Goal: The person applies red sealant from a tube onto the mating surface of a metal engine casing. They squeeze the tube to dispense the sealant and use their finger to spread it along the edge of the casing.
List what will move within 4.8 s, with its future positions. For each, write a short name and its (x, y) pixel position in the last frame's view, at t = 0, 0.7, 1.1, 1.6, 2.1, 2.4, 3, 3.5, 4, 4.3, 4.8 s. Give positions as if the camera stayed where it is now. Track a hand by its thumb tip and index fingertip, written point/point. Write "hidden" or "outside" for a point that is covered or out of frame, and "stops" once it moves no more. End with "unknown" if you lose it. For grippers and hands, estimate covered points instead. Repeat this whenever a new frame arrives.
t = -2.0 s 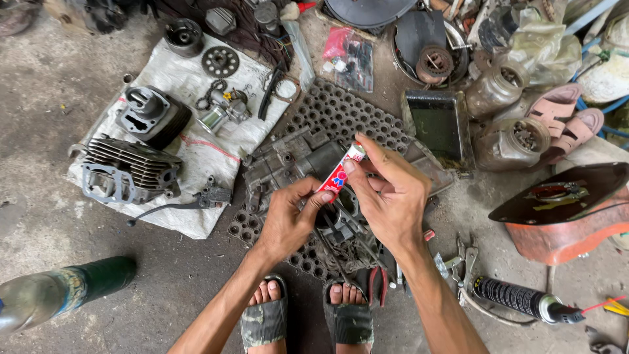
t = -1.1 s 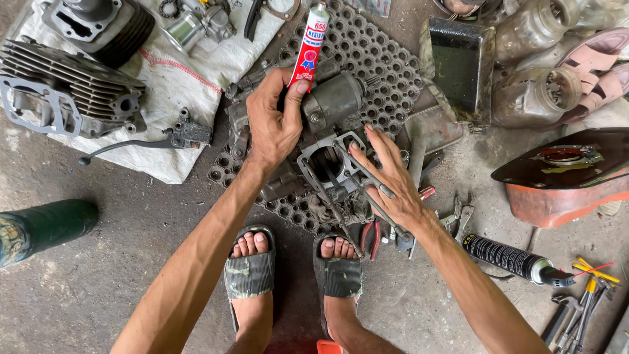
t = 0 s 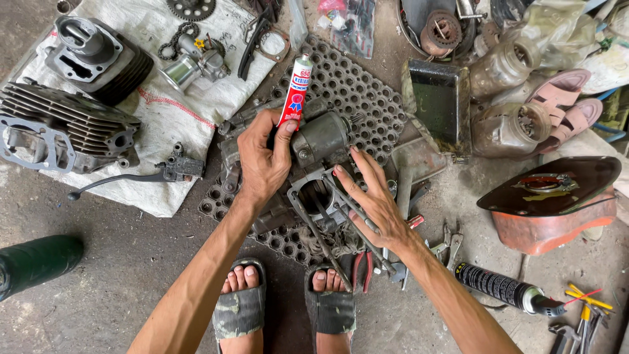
right hand: (347, 210)/(332, 168) (363, 218)/(342, 181) (347, 214)/(329, 179) (354, 224)/(340, 188) (359, 207)/(332, 181) (361, 214)/(343, 197) (358, 208)/(334, 188) (356, 204)/(337, 189) (359, 208)/(343, 197) stops

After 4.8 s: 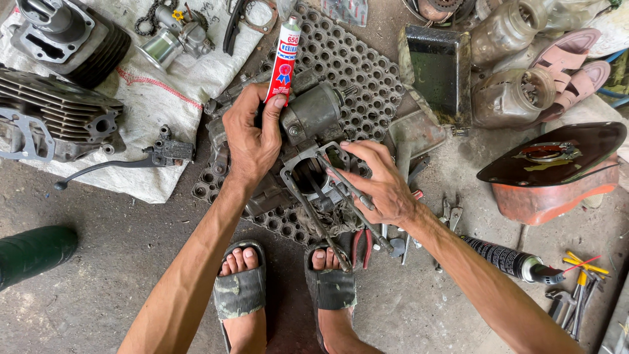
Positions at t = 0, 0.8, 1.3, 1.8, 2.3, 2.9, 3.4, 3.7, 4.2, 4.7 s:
right hand: (357, 190)/(337, 175) (358, 197)/(346, 170) (354, 220)/(354, 194) (355, 210)/(349, 176) (356, 212)/(347, 193) (357, 209)/(350, 170) (358, 200)/(348, 177) (358, 197)/(347, 173) (354, 189)/(336, 179) (369, 187)/(337, 176)

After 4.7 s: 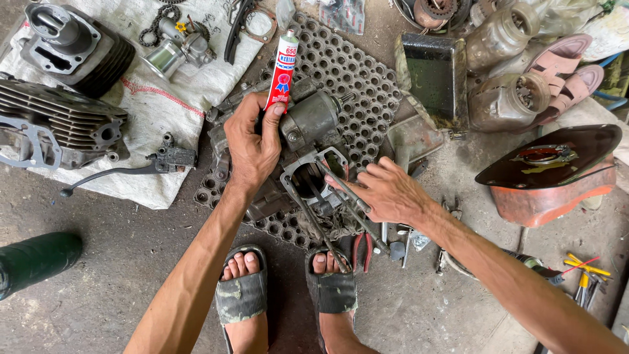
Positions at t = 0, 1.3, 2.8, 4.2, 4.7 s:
right hand: (369, 191)/(337, 181) (368, 191)/(348, 172) (298, 77)/(309, 42) (363, 176)/(338, 142) (357, 173)/(330, 151)

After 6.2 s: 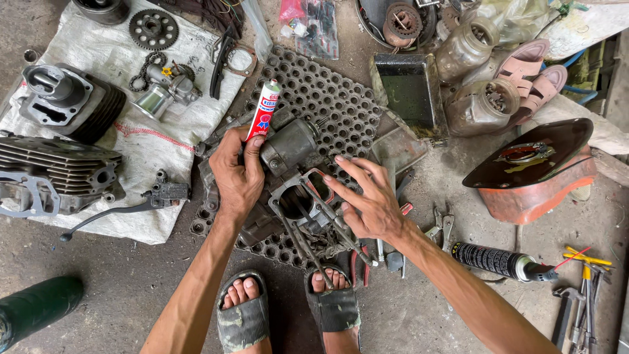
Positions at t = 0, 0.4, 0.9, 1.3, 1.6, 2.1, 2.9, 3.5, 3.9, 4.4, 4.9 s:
right hand: (348, 202)/(324, 180) (347, 202)/(326, 180) (348, 206)/(330, 181) (347, 212)/(330, 184) (350, 208)/(332, 183) (347, 211)/(333, 184) (340, 222)/(330, 194) (334, 236)/(326, 207) (338, 230)/(332, 201) (341, 216)/(336, 194) (358, 203)/(341, 171)

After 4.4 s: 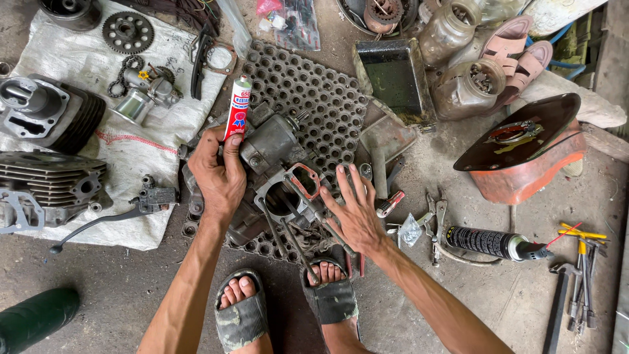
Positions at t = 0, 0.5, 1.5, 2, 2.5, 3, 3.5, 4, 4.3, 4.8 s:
right hand: (330, 209)/(322, 187) (342, 196)/(323, 164) (347, 133)/(305, 162) (369, 169)/(336, 139) (367, 174)/(340, 144) (334, 197)/(312, 167) (323, 206)/(314, 173) (322, 159)/(297, 160) (312, 163)/(290, 168) (319, 202)/(295, 172)

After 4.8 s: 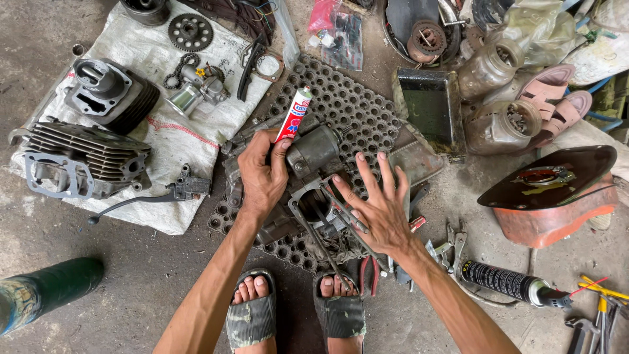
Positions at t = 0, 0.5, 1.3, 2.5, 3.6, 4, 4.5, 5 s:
right hand: (353, 213)/(333, 180) (346, 215)/(324, 185) (375, 181)/(364, 149) (343, 159)/(338, 134) (338, 212)/(320, 178) (355, 205)/(329, 176) (371, 214)/(369, 177) (381, 221)/(370, 189)

